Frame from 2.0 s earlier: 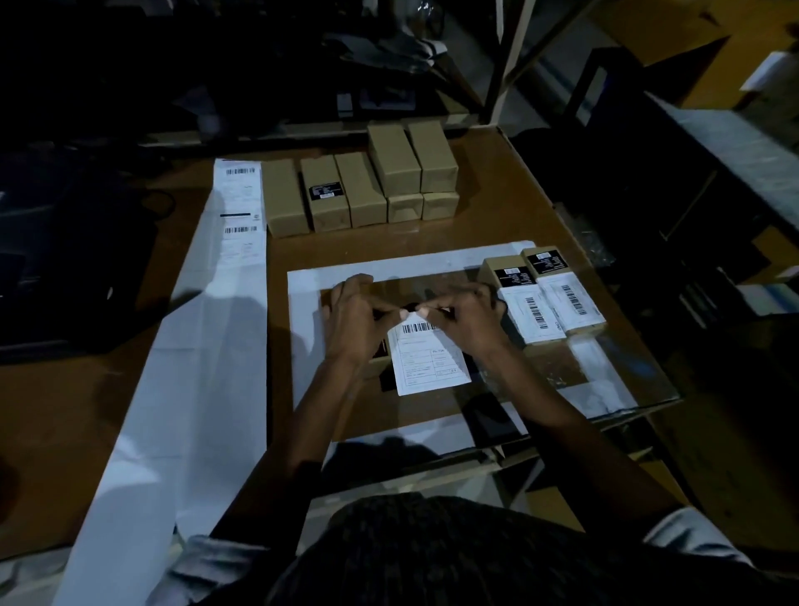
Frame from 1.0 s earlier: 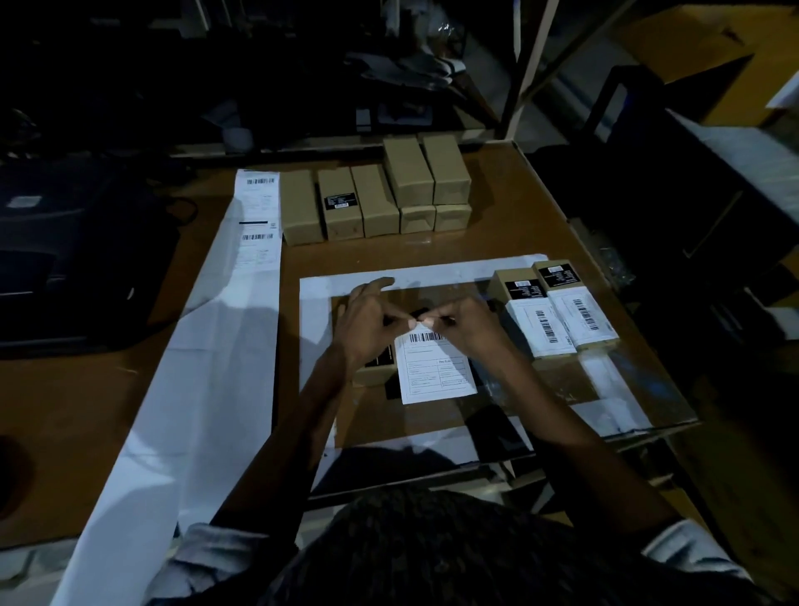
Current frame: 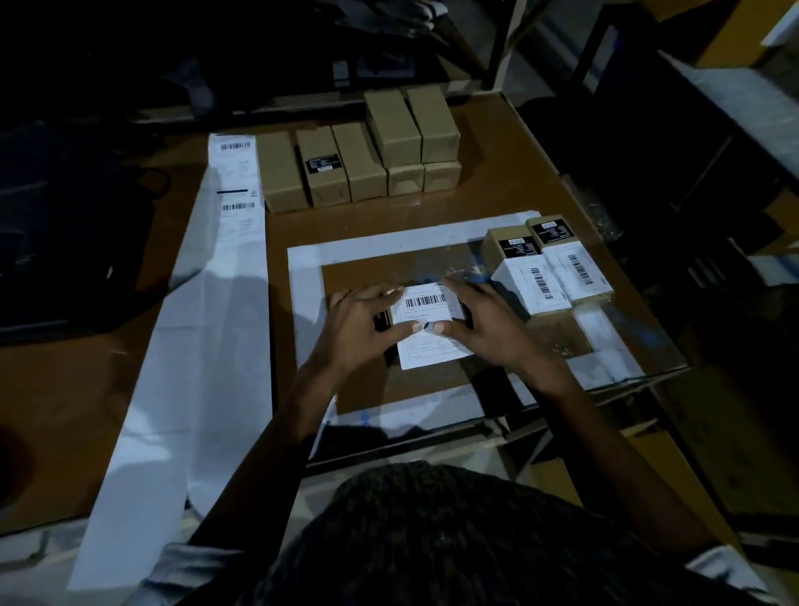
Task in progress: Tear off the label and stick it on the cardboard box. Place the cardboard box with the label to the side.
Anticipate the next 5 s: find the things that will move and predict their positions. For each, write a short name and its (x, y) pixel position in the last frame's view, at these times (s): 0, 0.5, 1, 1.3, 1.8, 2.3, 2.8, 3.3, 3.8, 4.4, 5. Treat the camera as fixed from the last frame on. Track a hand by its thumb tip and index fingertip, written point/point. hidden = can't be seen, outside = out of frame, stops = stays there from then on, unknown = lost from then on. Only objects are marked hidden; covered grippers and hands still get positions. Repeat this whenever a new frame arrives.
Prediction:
small cardboard box with black sticker: (412, 317) (414, 317) (402, 289) (398, 274) (399, 276) (407, 300) (415, 306) (409, 307) (441, 297) (582, 251) (580, 245)
white barcode shipping label: (427, 324) (427, 314) (417, 287) (413, 271) (412, 268) (422, 297) (429, 301) (420, 306) (452, 298) (590, 264) (591, 256)
left hand: (416, 326)/(399, 290) (411, 333)/(396, 292) (400, 287)/(385, 270) (374, 259)/(374, 270) (375, 260)/(374, 266) (390, 300)/(387, 287) (430, 326)/(406, 236) (418, 342)/(402, 251) (426, 321)/(411, 229) (477, 285)/(471, 256) (492, 307)/(485, 290)
right hand: (431, 324)/(442, 275) (444, 337)/(444, 276) (432, 288)/(430, 248) (379, 301)/(386, 256) (397, 301)/(410, 257) (448, 273)/(505, 231) (441, 333)/(436, 273) (427, 343)/(421, 286) (460, 333)/(478, 271) (572, 291)/(613, 272) (571, 289)/(622, 258)

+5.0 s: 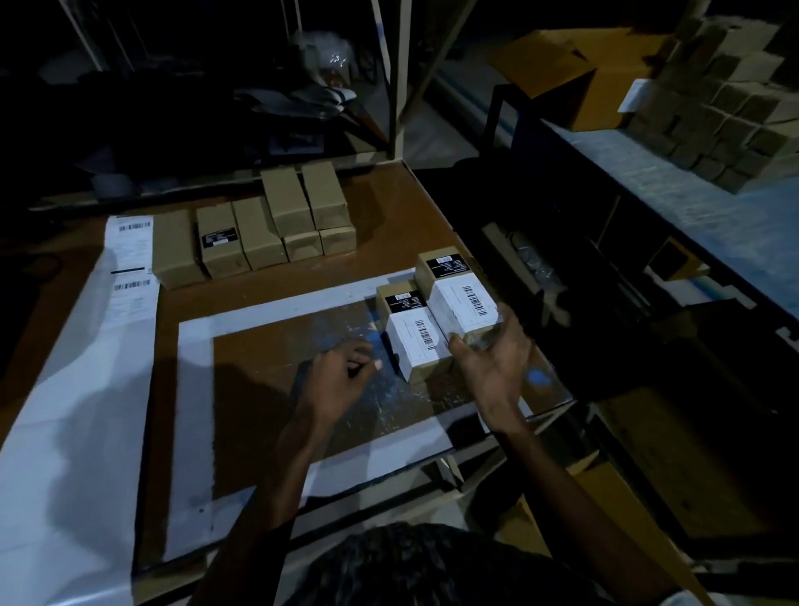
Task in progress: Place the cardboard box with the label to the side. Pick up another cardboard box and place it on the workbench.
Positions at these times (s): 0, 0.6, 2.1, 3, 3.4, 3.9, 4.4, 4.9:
small cardboard box with black sticker: (177, 249) (177, 249) (138, 265) (286, 400) (290, 407) (280, 404) (263, 393) (273, 382)
left hand: (377, 363)/(372, 347) (262, 364)/(257, 371) (122, 254)/(117, 261) (252, 443)/(232, 394) (243, 431)/(235, 365) (245, 426)/(203, 367) (260, 389)/(259, 348) (246, 415)/(219, 373)
right hand: (446, 338)/(489, 305) (296, 356)/(291, 330) (166, 281)/(161, 248) (314, 350)/(306, 343) (314, 418)/(317, 346) (314, 428)/(319, 340) (313, 369)/(315, 345) (321, 369)/(330, 349)

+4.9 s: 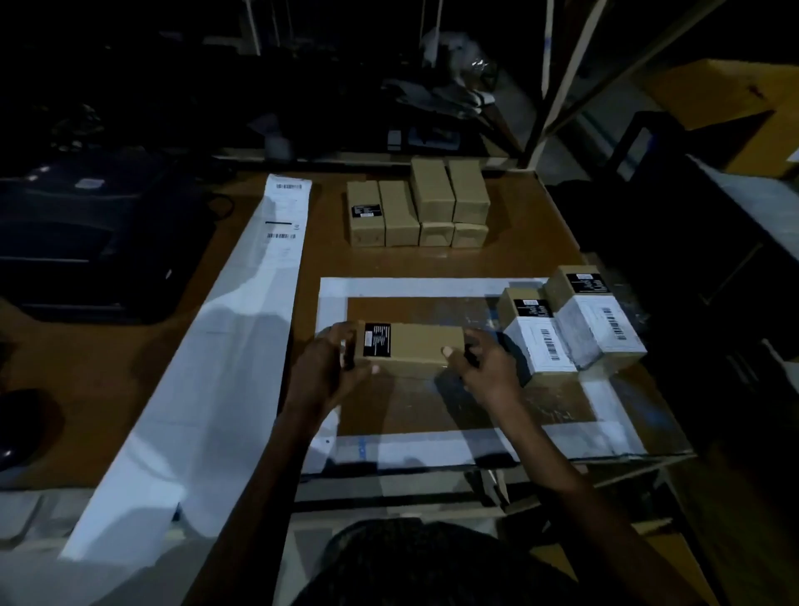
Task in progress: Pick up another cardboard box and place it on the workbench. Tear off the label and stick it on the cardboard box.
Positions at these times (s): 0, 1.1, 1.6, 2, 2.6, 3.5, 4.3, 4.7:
white barcode shipping label: (280, 244) (280, 244) (262, 247) (269, 231) (286, 259) (279, 261) (278, 231) (251, 224)
long white label backing strip: (225, 362) (259, 368) (235, 364) (245, 348) (247, 356) (254, 353) (249, 329) (252, 334)
left hand: (379, 371)/(362, 329) (276, 319)/(268, 292) (240, 280)/(235, 269) (261, 256)/(256, 242) (256, 265)/(259, 263) (227, 227)/(228, 240) (236, 215)/(239, 226) (179, 167)/(188, 177)
right hand: (449, 350)/(457, 333) (286, 267)/(287, 269) (261, 271)/(261, 263) (270, 269)/(274, 245) (267, 282)/(270, 269) (282, 304)/(280, 308) (265, 243)/(280, 258) (277, 271)/(296, 283)

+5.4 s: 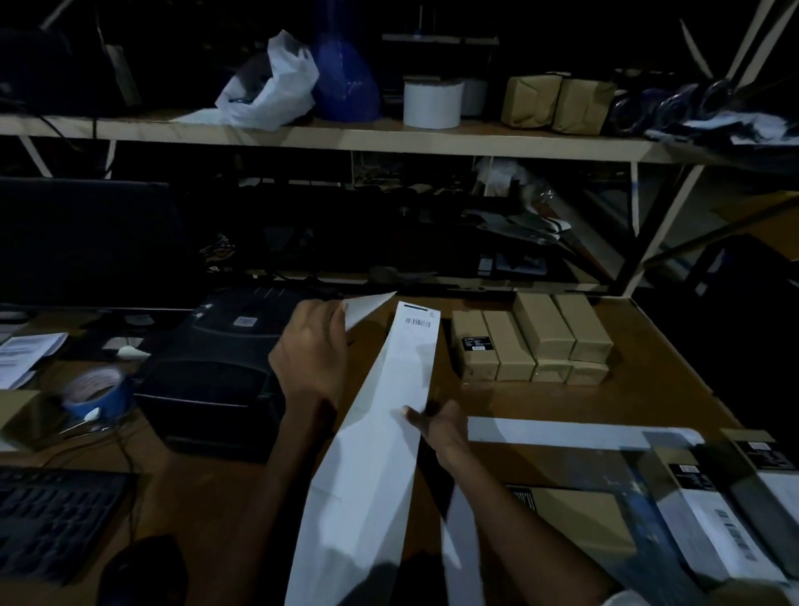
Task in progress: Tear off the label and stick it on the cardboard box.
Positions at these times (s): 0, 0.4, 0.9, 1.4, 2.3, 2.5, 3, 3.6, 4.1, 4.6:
white barcode shipping label: (365, 307) (446, 391) (560, 444) (617, 522) (593, 516) (595, 523) (579, 523) (588, 530) stops
long white label backing strip: (367, 469) (386, 509) stops
left hand: (335, 307)/(336, 309) (431, 421)/(433, 400) (576, 516)/(564, 485) (605, 450)/(603, 449) (585, 458)/(584, 456) (580, 466)/(578, 461) (572, 462)/(563, 462) (575, 473)/(563, 469) (577, 476)/(564, 469) (575, 481)/(563, 474)
right hand: (397, 406)/(415, 416) (457, 371)/(451, 383) (584, 463)/(578, 441) (640, 538)/(635, 508) (586, 562)/(592, 565) (590, 565)/(594, 568) (585, 562)/(584, 566) (598, 567)/(593, 572) (596, 569)/(588, 565) (594, 567)/(586, 564)

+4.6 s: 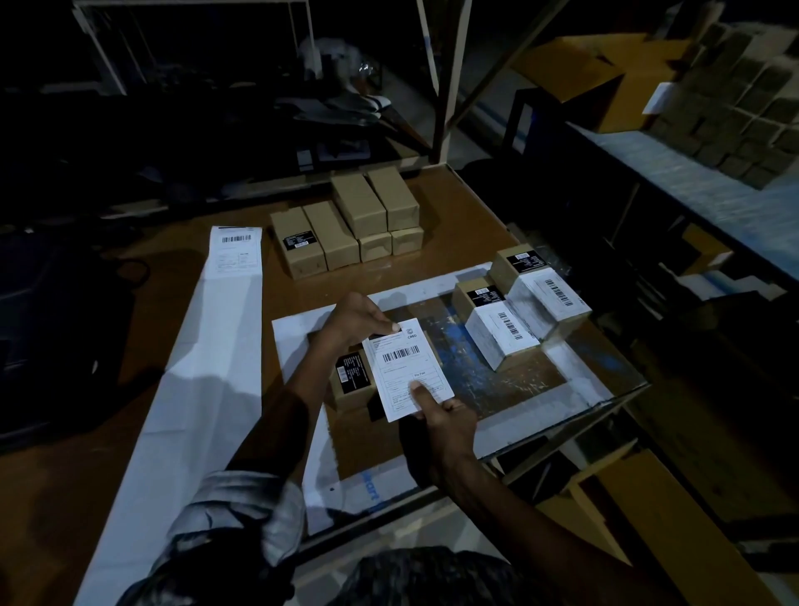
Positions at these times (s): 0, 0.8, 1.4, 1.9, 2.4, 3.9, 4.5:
left hand: (397, 332)/(389, 330) (397, 336)/(392, 332) (402, 341)/(388, 316) (379, 345)/(358, 315) (363, 344)/(358, 326) (382, 345)/(382, 341) (383, 347)/(386, 340)
right hand: (410, 389)/(407, 390) (407, 389)/(411, 394) (410, 390)/(405, 403) (423, 363)/(433, 331) (376, 358)/(382, 328) (392, 338)/(391, 345) (396, 340)/(400, 350)

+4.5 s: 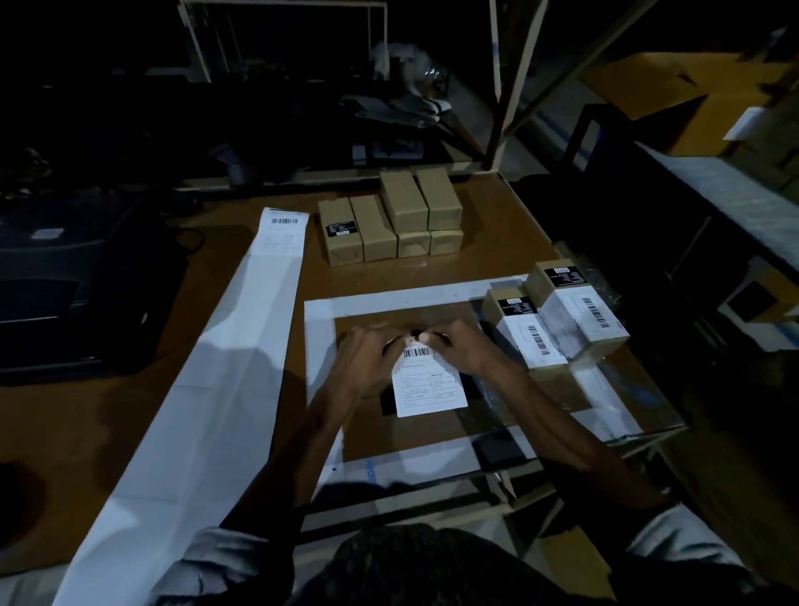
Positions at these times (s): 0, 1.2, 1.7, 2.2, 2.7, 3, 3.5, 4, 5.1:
small cardboard box with black sticker: (412, 365) (414, 364) (409, 334) (410, 334) (409, 335) (409, 332) (405, 331) (401, 327) (406, 356)
white barcode shipping label: (427, 377) (425, 365) (420, 335) (421, 334) (420, 335) (420, 331) (418, 330) (413, 325) (421, 352)
left hand: (405, 341)/(408, 334) (409, 383)/(404, 321) (415, 344)/(402, 313) (413, 350)/(395, 314) (410, 356)/(397, 311) (407, 349)/(396, 310) (395, 354)/(395, 308) (397, 353)/(387, 313) (398, 379)/(397, 348)
right hand: (418, 336)/(421, 348) (454, 388)/(435, 331) (435, 346)/(435, 316) (438, 362)/(436, 319) (435, 361)/(433, 321) (422, 349)/(433, 318) (418, 343)/(443, 309) (383, 361)/(398, 312) (419, 349)/(428, 322)

